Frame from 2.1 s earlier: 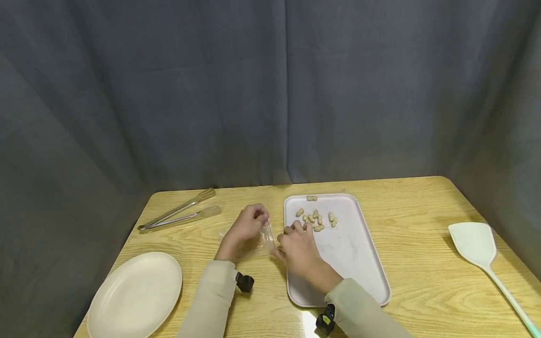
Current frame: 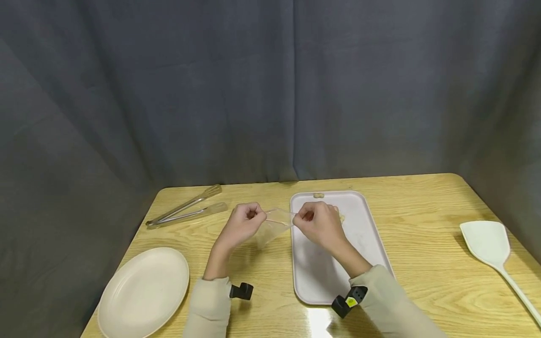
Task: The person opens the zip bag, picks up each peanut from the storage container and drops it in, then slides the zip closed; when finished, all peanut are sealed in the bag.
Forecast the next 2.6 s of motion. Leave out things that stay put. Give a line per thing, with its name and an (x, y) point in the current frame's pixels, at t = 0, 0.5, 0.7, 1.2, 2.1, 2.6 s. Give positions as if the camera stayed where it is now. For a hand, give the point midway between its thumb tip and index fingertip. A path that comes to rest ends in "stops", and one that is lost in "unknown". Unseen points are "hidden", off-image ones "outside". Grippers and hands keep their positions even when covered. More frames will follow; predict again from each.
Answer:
peanut in shell: (342, 220) (342, 220) hidden hidden (342, 218) (295, 206)
left hand: (264, 217) (288, 216) stops
right hand: (298, 217) (296, 217) (298, 217) (313, 202) (342, 216) (297, 205)

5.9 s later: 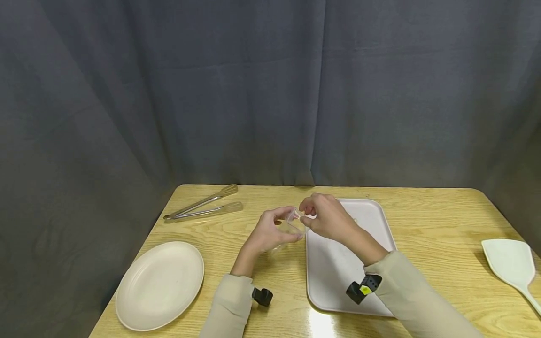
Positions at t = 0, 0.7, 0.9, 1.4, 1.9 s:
peanut in shell: hidden hidden hidden (330, 227) (307, 206)
right hand: (301, 212) (321, 216) (328, 223) (330, 223) (307, 206)

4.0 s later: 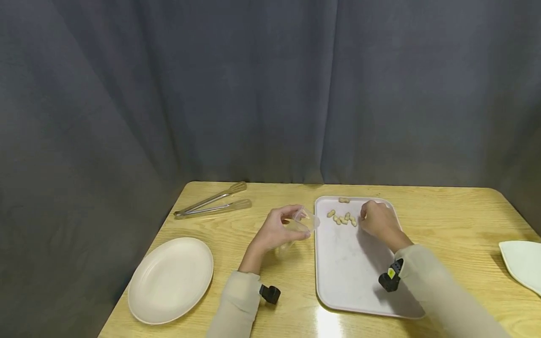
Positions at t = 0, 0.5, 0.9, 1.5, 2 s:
peanut in shell: (361, 220) (325, 202) (311, 210) (309, 216) hidden
right hand: (358, 216) (324, 201) (311, 209) (309, 213) (338, 201)

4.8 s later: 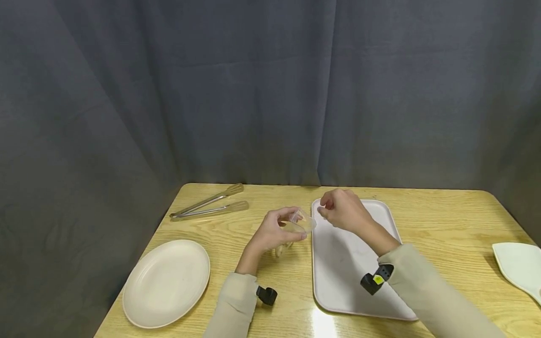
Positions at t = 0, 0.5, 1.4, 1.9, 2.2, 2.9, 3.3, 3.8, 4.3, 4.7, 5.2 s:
peanut in shell: hidden (338, 223) (333, 215) (306, 213) (303, 213) hidden hidden hidden hidden hidden hidden
peanut in shell: (333, 221) (333, 221) (333, 221) (333, 221) (333, 221) (333, 221) (333, 221) (333, 220) (330, 214) (316, 208) (304, 214)
right hand: (319, 206) (336, 220) (332, 214) (307, 212) (306, 213) (308, 210) (326, 207) (332, 219) (329, 212) (315, 208) (306, 213)

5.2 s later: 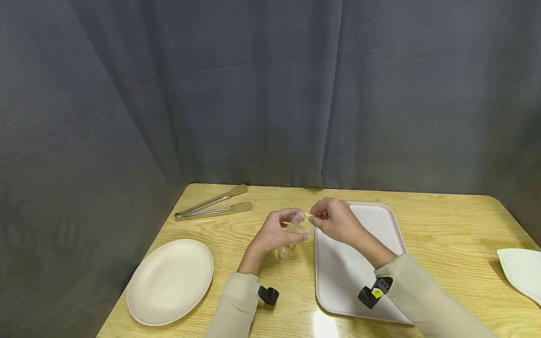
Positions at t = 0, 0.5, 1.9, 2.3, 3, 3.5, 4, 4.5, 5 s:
peanut in shell: hidden hidden (345, 215) (319, 206) (307, 214) hidden hidden hidden hidden
peanut in shell: (331, 218) (331, 218) (331, 218) (331, 218) (331, 218) (331, 218) (331, 218) (330, 219) (320, 204)
right hand: (310, 215) (307, 215) (342, 213) (320, 207) (308, 212) (319, 203) (330, 210) (327, 217) (320, 204)

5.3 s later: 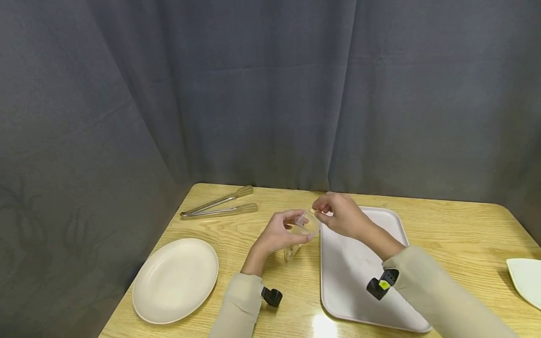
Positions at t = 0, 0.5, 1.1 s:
right hand: (314, 210) (310, 214) (328, 198)

